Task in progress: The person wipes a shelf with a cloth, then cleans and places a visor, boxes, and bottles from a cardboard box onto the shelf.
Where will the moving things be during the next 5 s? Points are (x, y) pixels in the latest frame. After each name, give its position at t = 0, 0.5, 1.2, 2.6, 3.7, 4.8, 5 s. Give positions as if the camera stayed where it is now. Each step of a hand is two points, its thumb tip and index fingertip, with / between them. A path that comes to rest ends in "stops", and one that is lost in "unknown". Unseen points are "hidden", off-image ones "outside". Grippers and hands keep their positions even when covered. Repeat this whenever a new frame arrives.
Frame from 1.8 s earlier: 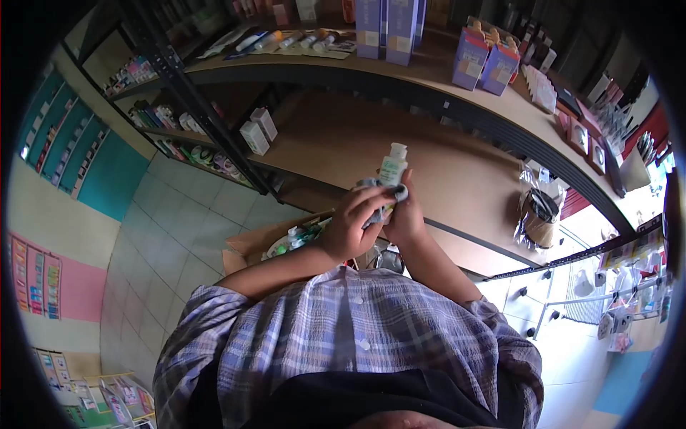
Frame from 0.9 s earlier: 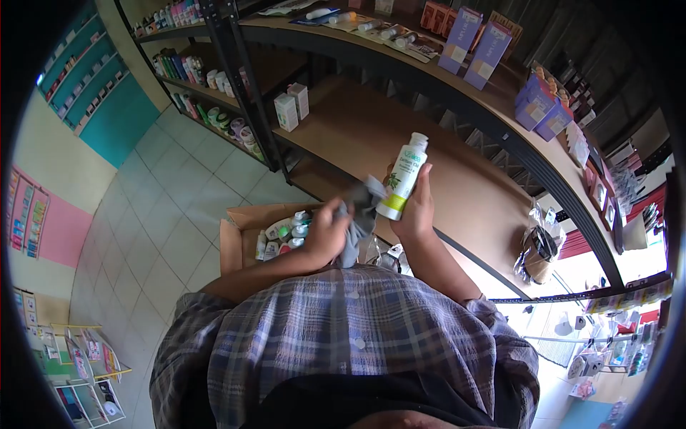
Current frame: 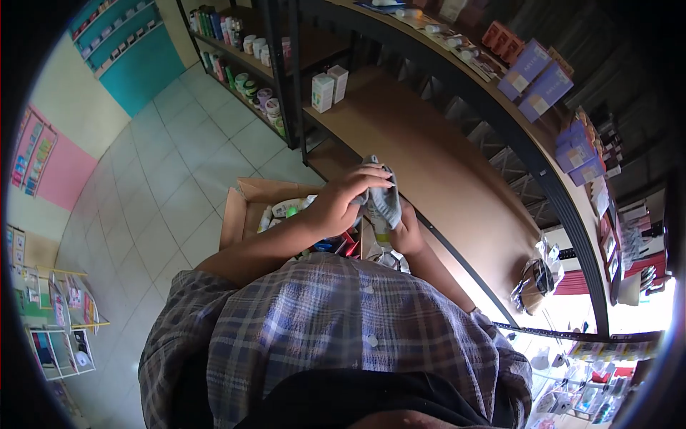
gray cloth: (381, 195) (266, 265) (254, 255) (270, 255) (327, 197) (380, 220) (382, 202)
white bottle with green label: (381, 216) (360, 128) (362, 102) (372, 177) (379, 196) (411, 207) (412, 212)
white bottle with green label: (266, 220) (266, 220) (266, 220) (265, 239) (357, 196) (383, 198) (382, 207)
left hand: (359, 192)/(385, 184) (258, 245)/(270, 251) (256, 243)/(251, 239) (271, 244)/(265, 251) (353, 164)/(355, 150) (390, 207)/(404, 200) (378, 196)/(393, 189)
right hand: (388, 206)/(378, 199) (351, 132)/(356, 124) (353, 107)/(364, 95) (380, 170)/(370, 168) (363, 210)/(357, 191) (383, 227)/(391, 199) (381, 233)/(393, 202)

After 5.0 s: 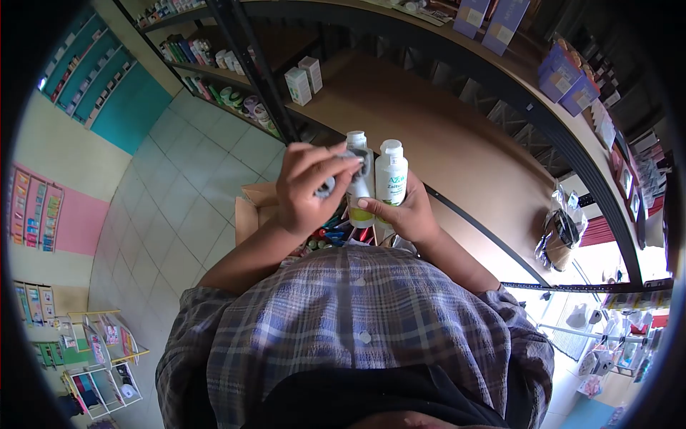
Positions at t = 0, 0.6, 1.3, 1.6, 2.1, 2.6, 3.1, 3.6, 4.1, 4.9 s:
gray cloth: (343, 174) (342, 182) (328, 159) (326, 158) (273, 223) (336, 225) stops
white bottle with green label: (391, 179) (375, 199) (374, 174) (363, 183) (407, 167) (399, 175) (363, 145) (357, 109) (344, 95) (338, 96)
white bottle with green label: (360, 180) (353, 198) (349, 170) (341, 179) (396, 160) (390, 172) (350, 145) (321, 97) stops
left hand: (347, 170)/(355, 158) (335, 160)/(339, 145) (324, 158)/(318, 155) (319, 153)/(318, 155) (278, 209)/(273, 211) (320, 203)/(310, 204) (353, 166)/(348, 146) (326, 108)/(316, 95) (324, 108)/(313, 95) (317, 108)/(310, 94)
right hand: (362, 207)/(370, 173) (350, 218)/(357, 185) (354, 191)/(354, 167) (344, 193)/(346, 173) (396, 170)/(396, 157) (390, 180)/(390, 169) (350, 153)/(355, 142) (350, 123)/(362, 106) (339, 110)/(350, 91) (333, 111)/(344, 97)

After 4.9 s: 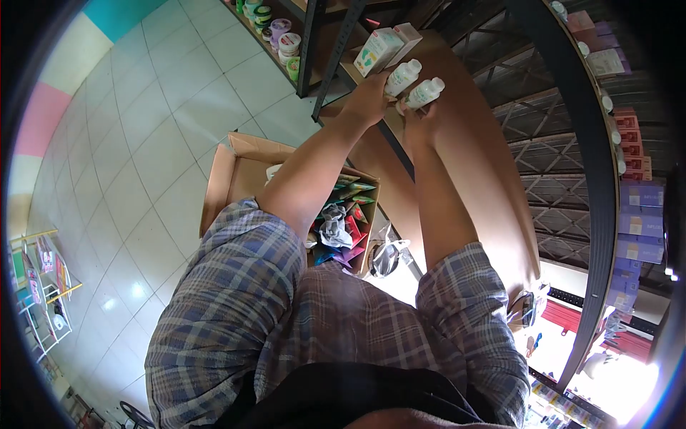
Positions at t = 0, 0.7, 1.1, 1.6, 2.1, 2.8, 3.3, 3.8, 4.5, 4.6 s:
gray cloth: (333, 226) (333, 226) (333, 226) (333, 226) (333, 226) (333, 226) (333, 226) (333, 226) (334, 165) (344, 167)
white bottle with green label: (421, 95) (426, 73) stops
pink and white Marina lotion bottle: (282, 214) (282, 214) (282, 214) (282, 214) (282, 214) (279, 209) (277, 204) (341, 241) (450, 287) (450, 290)
left hand: (390, 97)/(391, 73) (387, 96)/(390, 76) (395, 98)/(390, 77) (394, 105)/(393, 84) (398, 109)/(392, 87) (265, 224)/(257, 225) (273, 211)/(265, 212) (329, 216)/(329, 211) (331, 169)/(345, 169) (362, 166)/(381, 162)
right hand: (402, 107)/(422, 97) (411, 90)/(428, 77) (412, 90)/(428, 75) (415, 91)/(430, 82) (419, 149)/(428, 141) (313, 243)/(314, 234) (306, 243)/(306, 234) (338, 244)/(330, 235) (485, 279)/(446, 269) (482, 280)/(447, 273)

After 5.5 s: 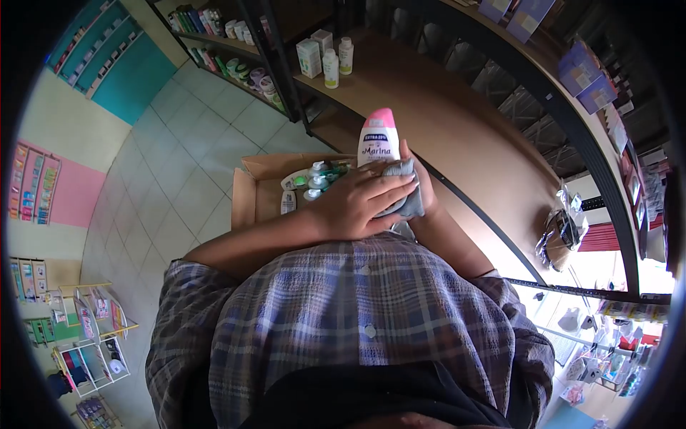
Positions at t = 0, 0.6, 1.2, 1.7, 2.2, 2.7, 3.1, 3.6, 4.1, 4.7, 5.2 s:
gray cloth: (403, 188) (392, 156) (357, 163) (338, 171) (311, 109) (330, 115) (355, 126) (364, 196) (296, 215) (314, 171) (339, 211)
pink and white Marina lotion bottle: (378, 153) (379, 193) (381, 135) (355, 129) (331, 164) (336, 172) (362, 167) (393, 134) (355, 87) (388, 123) (373, 106)
left hand: (393, 210)/(412, 185) (389, 180)/(402, 160) (343, 138)/(362, 141) (323, 143)/(341, 148) (295, 104)/(314, 99) (327, 108)/(336, 115) (354, 144)/(362, 118) (349, 197)/(365, 182) (299, 211)/(298, 208) (325, 159)/(323, 156) (358, 114)/(358, 106)
right hand: (403, 143)/(375, 154) (397, 158)/(366, 162) (395, 152)/(387, 107) (367, 172)/(369, 93) (380, 125)/(325, 153) (386, 129)/(324, 181) (403, 127)/(354, 147) (423, 118)/(381, 124) (357, 102)/(360, 94) (388, 137)/(392, 124) (372, 123)/(378, 113)

